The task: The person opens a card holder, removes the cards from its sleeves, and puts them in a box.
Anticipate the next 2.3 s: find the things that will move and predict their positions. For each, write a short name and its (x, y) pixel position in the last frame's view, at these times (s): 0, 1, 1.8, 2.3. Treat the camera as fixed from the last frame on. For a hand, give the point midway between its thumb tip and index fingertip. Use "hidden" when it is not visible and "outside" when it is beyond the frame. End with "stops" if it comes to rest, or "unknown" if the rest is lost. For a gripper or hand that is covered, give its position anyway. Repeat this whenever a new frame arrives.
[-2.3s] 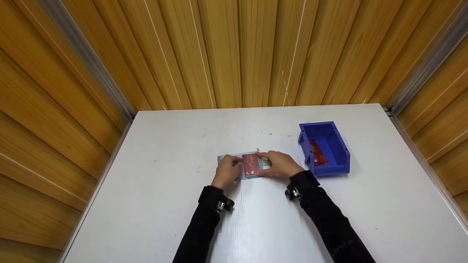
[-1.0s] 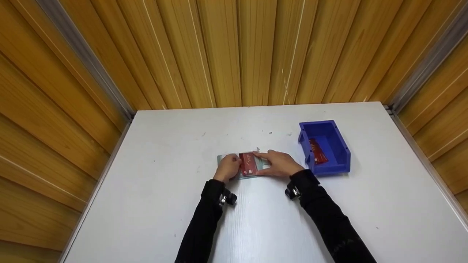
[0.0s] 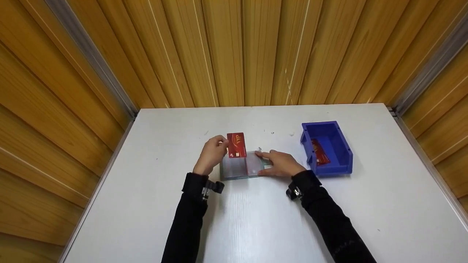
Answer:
red VIP card: (236, 145) (247, 151) (260, 147) (293, 134)
left hand: (232, 146) (244, 153) (242, 155) (233, 167)
right hand: (260, 166) (253, 145) (267, 142) (300, 128)

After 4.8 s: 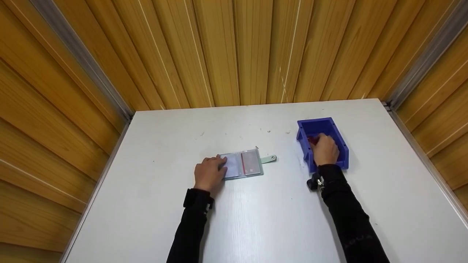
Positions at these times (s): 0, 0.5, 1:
right hand: (317, 142) (318, 139) (305, 124)

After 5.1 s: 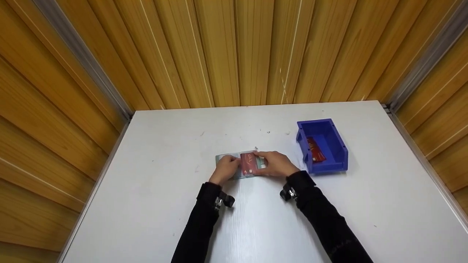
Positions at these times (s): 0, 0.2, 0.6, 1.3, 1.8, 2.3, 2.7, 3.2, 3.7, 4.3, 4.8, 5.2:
red VIP card: (249, 164) (249, 164) (249, 164) (249, 163) (250, 163) (249, 163) (248, 164) (234, 164) (236, 147) (240, 151) (246, 152) (258, 148)
left hand: (244, 163) (245, 164) (247, 159) (246, 160) (246, 157) (244, 159) (245, 163) (232, 162) (233, 149) (237, 152) (243, 154) (237, 160)

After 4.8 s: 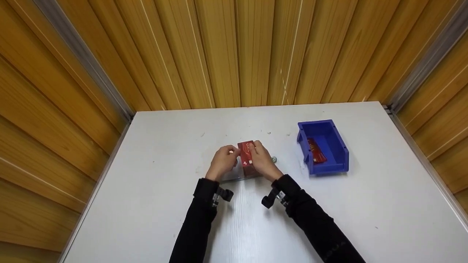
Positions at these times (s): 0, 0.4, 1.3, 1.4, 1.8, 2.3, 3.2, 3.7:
red VIP card: (247, 153) (259, 149) (319, 136) (317, 140) (313, 144) (312, 144) (314, 149) (314, 149)
left hand: (244, 155) (238, 160) (232, 170) stops
right hand: (253, 148) (265, 144) (330, 132) (327, 135) (319, 144) (318, 144) (322, 135) (285, 133)

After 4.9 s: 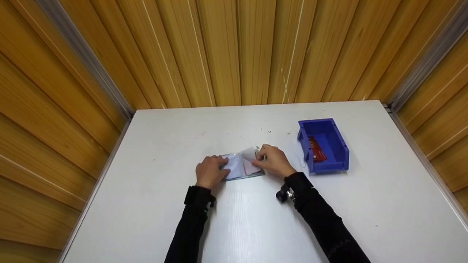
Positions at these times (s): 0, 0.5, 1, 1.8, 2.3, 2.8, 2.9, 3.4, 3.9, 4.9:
red VIP card: hidden (250, 163) (250, 163) (250, 163) (250, 163) (250, 163) (250, 163) (249, 163) (236, 163) (238, 146)
left hand: (232, 167) (227, 152) (230, 165) (244, 163) (245, 159) (243, 156) (243, 158) (247, 167) (234, 165) (236, 151)
right hand: (259, 167) (245, 167) (252, 165) (259, 165) stops

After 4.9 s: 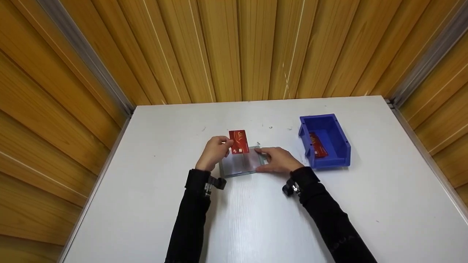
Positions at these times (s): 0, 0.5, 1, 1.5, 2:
red VIP card: (238, 142) (244, 145) (246, 149) (258, 142) (285, 131)
left hand: (237, 147) (242, 150) (245, 154) (238, 157) (236, 161)
right hand: (259, 161) (256, 139) (254, 144) (266, 138) (294, 127)

